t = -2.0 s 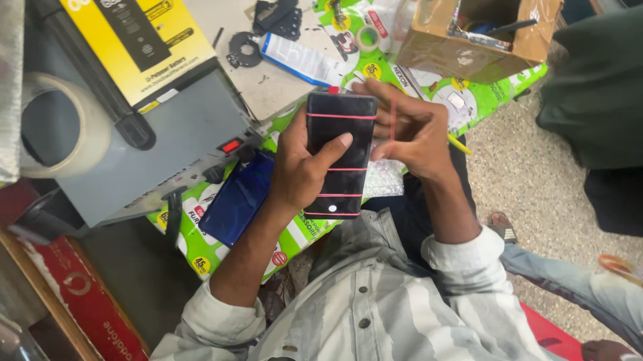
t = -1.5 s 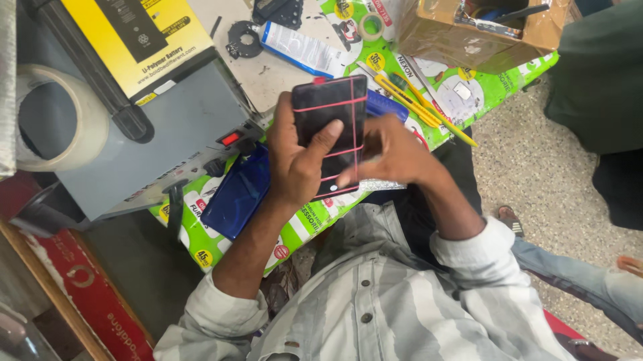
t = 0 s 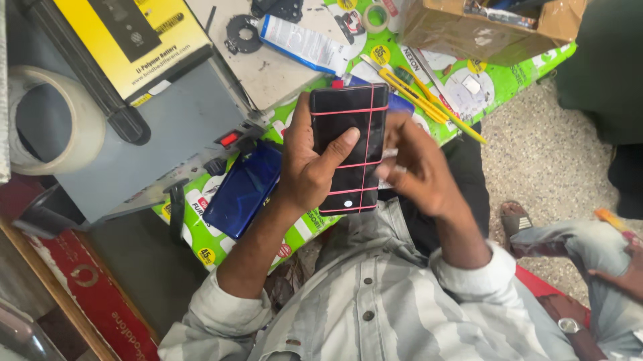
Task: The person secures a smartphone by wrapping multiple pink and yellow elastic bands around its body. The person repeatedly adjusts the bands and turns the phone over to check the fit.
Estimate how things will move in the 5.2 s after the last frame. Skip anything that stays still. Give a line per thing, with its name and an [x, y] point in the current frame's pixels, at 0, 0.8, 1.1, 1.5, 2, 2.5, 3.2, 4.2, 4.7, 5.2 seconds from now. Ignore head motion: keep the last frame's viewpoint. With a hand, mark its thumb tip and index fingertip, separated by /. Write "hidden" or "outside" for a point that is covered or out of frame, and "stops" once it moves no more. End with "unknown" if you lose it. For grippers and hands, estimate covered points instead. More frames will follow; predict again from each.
black smartphone: [349, 148] [336, 98] [326, 95] [295, 68] [309, 74] [303, 79] stops
taped cardboard box: [492, 25] [492, 25] [462, 16] [472, 4] [466, 11] [471, 20] [493, 34] [496, 37] [485, 9] [476, 20]
left hand: [353, 131]/[344, 102] [347, 148]/[327, 76] [339, 143]/[318, 74] [325, 121]/[301, 61] [329, 120]/[293, 56] [321, 123]/[278, 62] [323, 121]/[285, 62] stops
right hand: [376, 172]/[375, 138] [489, 52]/[483, 57] outside [462, 11]/[472, 7] [460, 19]/[470, 19] [472, 23]/[481, 27] [507, 21]/[508, 23] [508, 39]/[515, 38] [493, 21]/[496, 15] outside/[471, 6]

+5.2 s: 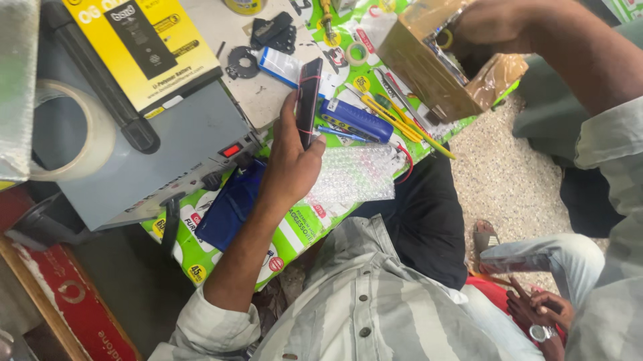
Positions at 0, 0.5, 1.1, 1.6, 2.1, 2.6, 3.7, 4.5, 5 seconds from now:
black smartphone: [308, 102] [310, 103] [310, 104] [310, 105] [307, 106] [306, 107] [296, 104] [300, 97] [312, 119]
taped cardboard box: [452, 58] [445, 64] [447, 62] [442, 59] [439, 63] [438, 67] [475, 44] stops
small yellow tape roll: [443, 38] hidden hidden hidden hidden hidden [460, 27] [409, 47] [382, 58]
left hand: [321, 140]/[292, 90] [321, 143]/[295, 92] [321, 143]/[294, 92] [321, 143]/[296, 92] [318, 142]/[294, 93] [319, 143]/[296, 94] [311, 144]/[289, 94] [318, 137]/[306, 95] [312, 139]/[343, 105]
right hand: [458, 42]/[446, 47] [450, 63]/[443, 60] [438, 50]/[429, 66] [441, 47]/[445, 49] [438, 63]/[437, 64] [431, 54]/[428, 54] [465, 37]/[465, 16] [381, 71]/[385, 63] [378, 93]/[381, 88]

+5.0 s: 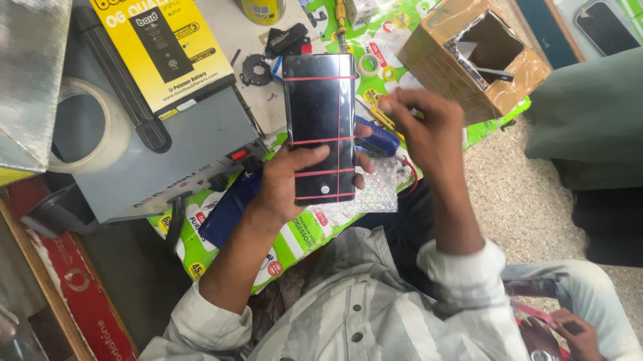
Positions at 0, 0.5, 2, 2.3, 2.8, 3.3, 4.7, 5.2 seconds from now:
black smartphone: [320, 128] [335, 137] [346, 127] [337, 127] [315, 124] [357, 147] [318, 123] [314, 125]
pink rubber band: [339, 128] [354, 135] [361, 130] [354, 125] [342, 116] [394, 117] hidden hidden
left hand: [320, 148]/[352, 117] [330, 178]/[373, 134] [363, 163]/[370, 129] [363, 160]/[368, 135] [348, 148]/[354, 119] [365, 170]/[370, 148] [311, 124]/[335, 107] [323, 130]/[339, 113]
right hand: [386, 106]/[389, 102] [399, 136]/[404, 126] [362, 168]/[364, 165] [347, 171]/[362, 161] [365, 174]/[374, 167] [389, 121]/[397, 122] [368, 77]/[365, 73] [354, 74]/[351, 71]

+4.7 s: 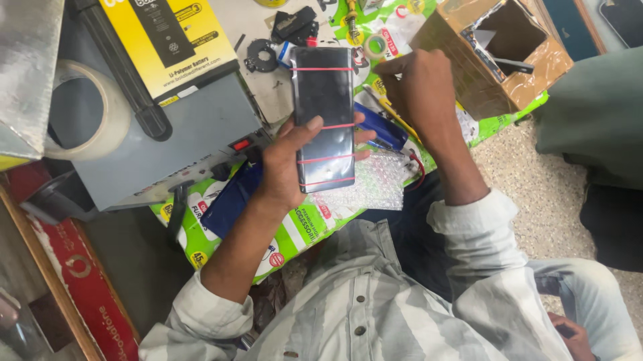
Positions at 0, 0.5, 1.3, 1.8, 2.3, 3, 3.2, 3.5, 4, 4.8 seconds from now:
black smartphone: [325, 118] [321, 120] [342, 131] [324, 122] [356, 145] [371, 148] [367, 147] [359, 142] [342, 132] [355, 138]
pink rubber band: hidden [360, 61] [380, 139] [421, 161] [437, 176] [414, 144] [404, 141] [391, 143] [396, 137] [394, 120]
left hand: [317, 121]/[344, 101] [330, 126]/[348, 108] [344, 159]/[371, 127] [298, 139]/[360, 121] [330, 145]/[386, 145] [363, 177]/[393, 158] [360, 174]/[388, 156] [356, 168]/[382, 148] [335, 145]/[368, 121] [345, 154]/[378, 140]
right hand: [382, 68]/[379, 63] [367, 64]/[363, 60] [382, 128]/[380, 129] [475, 169]/[463, 188] [426, 180]/[415, 165] [407, 150]/[400, 138] [409, 149]/[399, 133] [399, 149]/[387, 137] [409, 132]/[390, 143] [412, 111]/[399, 125]

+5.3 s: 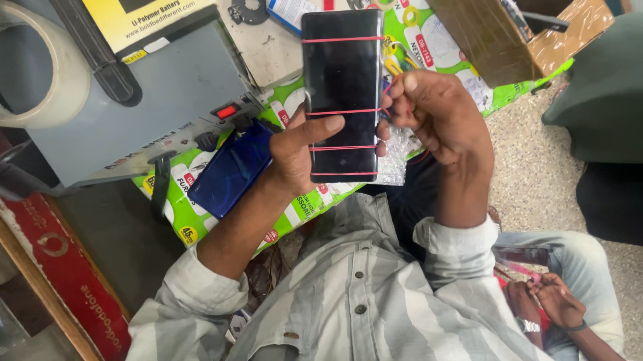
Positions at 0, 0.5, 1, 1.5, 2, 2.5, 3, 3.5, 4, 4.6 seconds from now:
black smartphone: [344, 96] [334, 95] [325, 93] [314, 98] [350, 103] [364, 111] [354, 115] [374, 134] [389, 181] [368, 129]
pink rubber band: [388, 90] [383, 98] [382, 135] [382, 170] [411, 125] [401, 120] [441, 153] [487, 126] [383, 179] [456, 171]
left hand: [335, 121]/[376, 99] [336, 110]/[367, 93] [325, 100]/[360, 86] [307, 94]/[348, 83] [339, 126]/[376, 97] [354, 139]/[388, 116] [315, 109]/[389, 114] [373, 155]/[394, 155] [379, 202]/[373, 214] [369, 142]/[396, 144]
right hand: [406, 81]/[392, 94] [398, 93]/[396, 93] [394, 91]/[389, 96] [397, 145]/[388, 133] [416, 134]/[421, 128] [402, 123]/[413, 109] [494, 144]/[476, 168] [464, 145]/[467, 68] [390, 209]/[378, 169] [543, 202]/[499, 158]

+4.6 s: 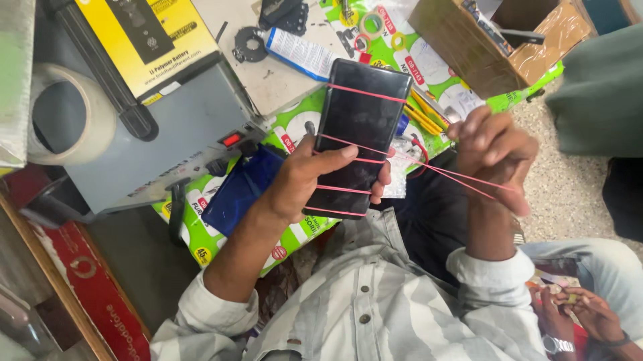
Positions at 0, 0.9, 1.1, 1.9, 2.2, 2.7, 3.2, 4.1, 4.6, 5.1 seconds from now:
black smartphone: [356, 137] [361, 130] [373, 141] [391, 187] [391, 187] [387, 173] [368, 138] [283, 93] [313, 108] [341, 127]
pink rubber band: [442, 172] [437, 133] [438, 147] [379, 189] [379, 203] [391, 173] [366, 138] [283, 87] [315, 107] [341, 125]
pink rubber band: [361, 43] [361, 43] [361, 43] [361, 43] [361, 43] [361, 43] [361, 43] [352, 36] [404, 88] [385, 128]
left hand: [355, 149]/[384, 150] [361, 151]/[387, 144] [370, 162]/[395, 160] [376, 204]/[370, 178] [394, 223]/[384, 189] [370, 160]/[397, 167] [324, 124]/[390, 140] [225, 89]/[320, 78] [286, 116]/[343, 97] [294, 121]/[361, 126]
right hand: [533, 198]/[488, 158] [527, 115]/[453, 61] [513, 144]/[441, 53] [396, 200]/[386, 176] [384, 191]/[374, 189] [453, 118]/[441, 120] [410, 141]/[414, 134] [360, 46]/[362, 37] [415, 70]/[410, 79] [393, 122]/[381, 137]

